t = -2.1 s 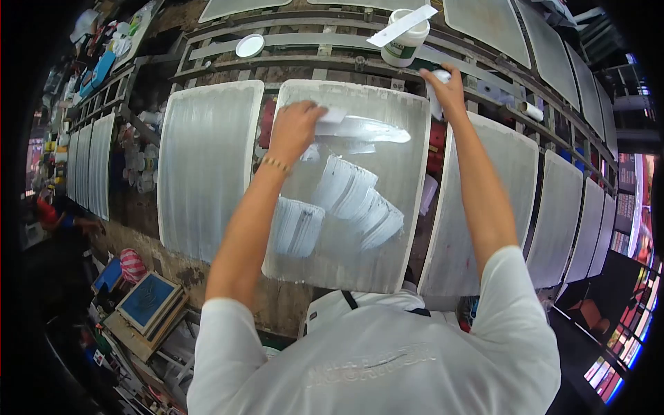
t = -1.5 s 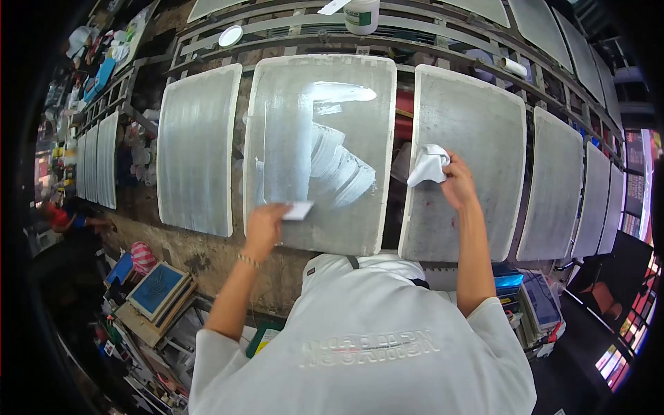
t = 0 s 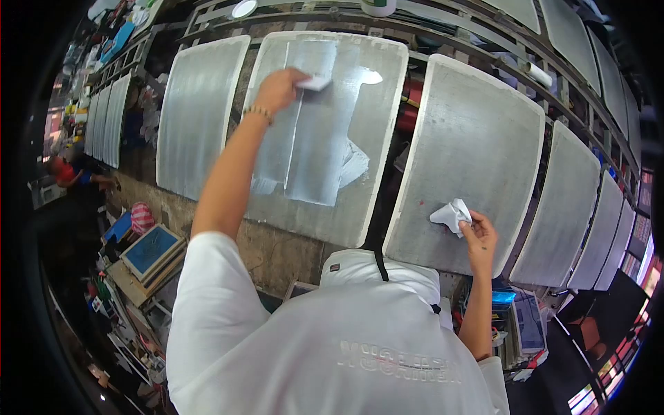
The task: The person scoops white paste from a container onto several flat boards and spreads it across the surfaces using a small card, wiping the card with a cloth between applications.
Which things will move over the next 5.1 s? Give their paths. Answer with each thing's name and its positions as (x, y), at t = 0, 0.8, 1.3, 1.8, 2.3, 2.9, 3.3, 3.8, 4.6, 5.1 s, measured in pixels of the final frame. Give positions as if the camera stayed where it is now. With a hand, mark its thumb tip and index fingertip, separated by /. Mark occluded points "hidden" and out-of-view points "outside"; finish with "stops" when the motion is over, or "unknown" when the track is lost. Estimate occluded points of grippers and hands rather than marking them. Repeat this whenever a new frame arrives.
small white spreading card: (314, 83) (501, 113) (468, 170) (338, 64) (325, 174) (374, 63) (339, 217) (388, 56) (341, 207) (351, 81)
crumpled white cloth: (451, 215) (492, 240) (500, 244) (482, 235) (455, 181) (455, 209) (461, 211) (464, 225) (443, 212) (443, 226)
left hand: (290, 83)/(306, 74) (489, 119)/(504, 111) (460, 175)/(472, 159) (315, 67)/(328, 59) (310, 184)/(326, 167) (354, 66)/(367, 57) (318, 214)/(337, 199) (371, 53)/(385, 47) (318, 216)/(331, 202) (331, 83)/(343, 74)
right hand: (462, 221)/(466, 209) (505, 252)/(510, 240) (512, 255)/(516, 244) (493, 246)/(497, 233) (469, 192)/(468, 177) (467, 220)/(467, 208) (474, 219)/(476, 206) (476, 235)/(478, 224) (460, 222)/(457, 211) (456, 236)/(456, 225)

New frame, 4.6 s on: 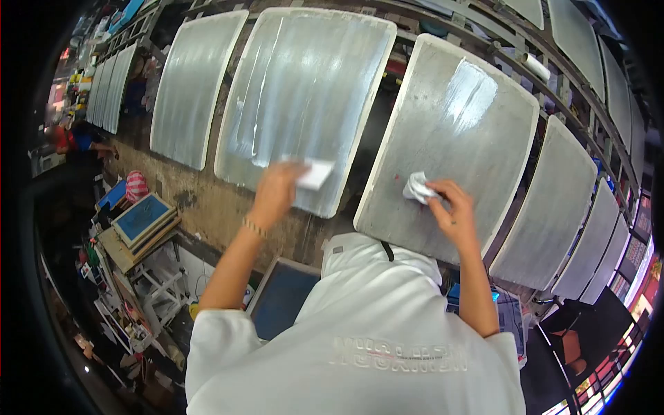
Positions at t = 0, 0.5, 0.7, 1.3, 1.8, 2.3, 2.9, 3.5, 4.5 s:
small white spreading card: (313, 173) (337, 55) (304, 162) (312, 24) (267, 182) (293, 15) (242, 183) (442, 149) (291, 14)
crumpled white cloth: (418, 188) (416, 202) (403, 181) (399, 176) (382, 159) (379, 167) (351, 147) (497, 169) (391, 155)
left hand: (290, 180)/(304, 167) (318, 55)/(330, 48) (285, 169)/(301, 154) (294, 27)/(306, 19) (253, 191)/(266, 175) (275, 17)/(286, 11) (230, 190)/(239, 176) (434, 162)/(452, 149) (271, 16)/(286, 9)
right hand: (433, 198)/(430, 186) (429, 213)/(429, 201) (416, 189)/(415, 177) (411, 187)/(410, 173) (393, 164)/(392, 152) (391, 175)/(390, 163) (360, 153)/(356, 141) (502, 187)/(511, 173) (404, 167)/(403, 151)

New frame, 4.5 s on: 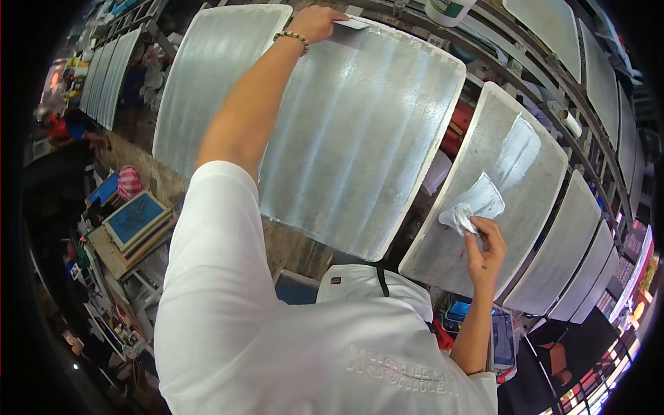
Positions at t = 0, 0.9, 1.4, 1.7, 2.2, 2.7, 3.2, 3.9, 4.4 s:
small white spreading card: (350, 23) (254, 226) (335, 63) (335, 48) (309, 113) (276, 206) (376, 51) (302, 263) (529, 227)
crumpled white cloth: (459, 218) (420, 206) (452, 225) (454, 230) (432, 224) (428, 222) (448, 241) (443, 241) (517, 287)
left hand: (325, 20)/(343, 15) (238, 239)/(250, 220) (315, 67)/(332, 54) (311, 51)/(329, 39) (287, 112)/(301, 101) (252, 214)/(271, 197) (356, 48)/(367, 45) (282, 272)/(298, 256) (524, 226)/(532, 218)
right hand: (469, 231)/(472, 218) (433, 215)/(432, 203) (463, 239)/(465, 226) (465, 242)/(468, 230) (446, 233)/(446, 221) (443, 233)/(441, 220) (460, 251)/(462, 238) (455, 246)/(454, 235) (517, 300)/(527, 293)

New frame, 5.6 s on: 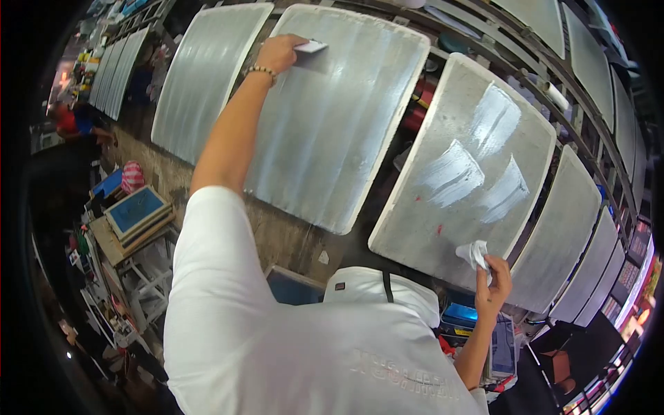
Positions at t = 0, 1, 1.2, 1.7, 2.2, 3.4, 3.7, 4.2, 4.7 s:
small white spreading card: (309, 46) (348, 128) (406, 33) (334, 222) (356, 48) (280, 34) (358, 27) (514, 112) (473, 181)
crumpled white cloth: (473, 254) (455, 235) (464, 249) (441, 228) (444, 241) (441, 229) (467, 250) (496, 278) (543, 271)
left hand: (288, 48)/(302, 38) (324, 130)/(341, 115) (387, 33)/(399, 28) (322, 230)/(336, 215) (335, 45)/(349, 35) (262, 37)/(279, 26) (334, 27)/(354, 23) (499, 99)/(509, 102) (462, 183)/(477, 174)
right hand: (482, 267)/(486, 257) (470, 247)/(471, 234) (475, 264)/(477, 250) (457, 239)/(455, 227) (457, 255)/(456, 241) (454, 242)/(455, 229) (476, 266)/(481, 253) (498, 291)/(505, 281) (546, 279)/(551, 271)

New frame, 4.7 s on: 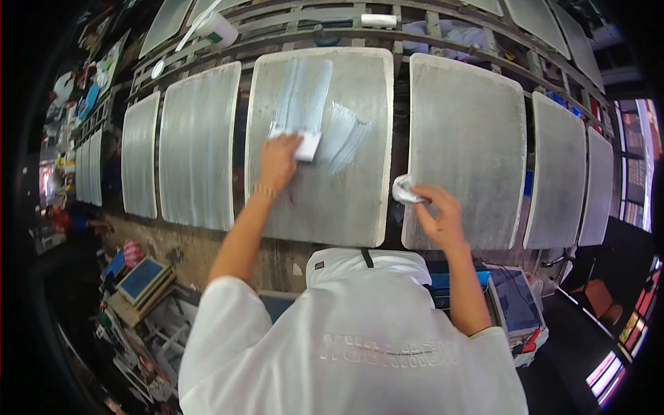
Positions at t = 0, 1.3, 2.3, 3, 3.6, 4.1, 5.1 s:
small white spreading card: (301, 144) (291, 59) (328, 109) (334, 181) (324, 75) (344, 235) (360, 88)
crumpled white cloth: (405, 190) (396, 173) (443, 191) (452, 208) (465, 215) (479, 213) (487, 204)
left hand: (289, 151)/(300, 136) (276, 57)/(288, 52) (306, 113)/(321, 100) (310, 181)/(328, 170) (306, 77)/(318, 69) (329, 249)/(341, 229) (340, 91)/(352, 82)
right hand: (421, 199)/(417, 185) (412, 184)/(406, 170) (455, 199)/(450, 187) (463, 217)/(466, 204) (476, 222)/(475, 211) (491, 218)/(488, 208) (497, 214)/(496, 201)

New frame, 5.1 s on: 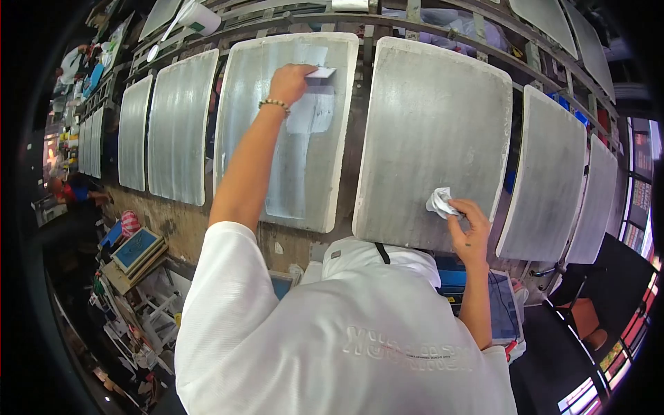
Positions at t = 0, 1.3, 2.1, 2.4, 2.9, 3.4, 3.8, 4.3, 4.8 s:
small white spreading card: (321, 73) (436, 134) (317, 54) (301, 212) (269, 39) (267, 165) (287, 147) (328, 81) (337, 45)
crumpled white cloth: (441, 202) (493, 228) (445, 216) (402, 191) (408, 204) (371, 187) (383, 197) (426, 210) (431, 205)
left hand: (299, 76)/(313, 67) (429, 140)/(436, 122) (300, 59)/(309, 49) (287, 219)/(297, 199) (252, 43)/(265, 34) (253, 175)/(264, 157) (269, 158)/(283, 141) (314, 86)/(328, 72) (324, 45)/(334, 37)
right hand: (453, 214)/(452, 200) (499, 236)/(502, 226) (459, 226)/(458, 215) (418, 199)/(413, 187) (421, 215)/(419, 202) (386, 195)/(382, 182) (398, 205)/(393, 192) (437, 221)/(438, 209) (442, 218)/(442, 205)

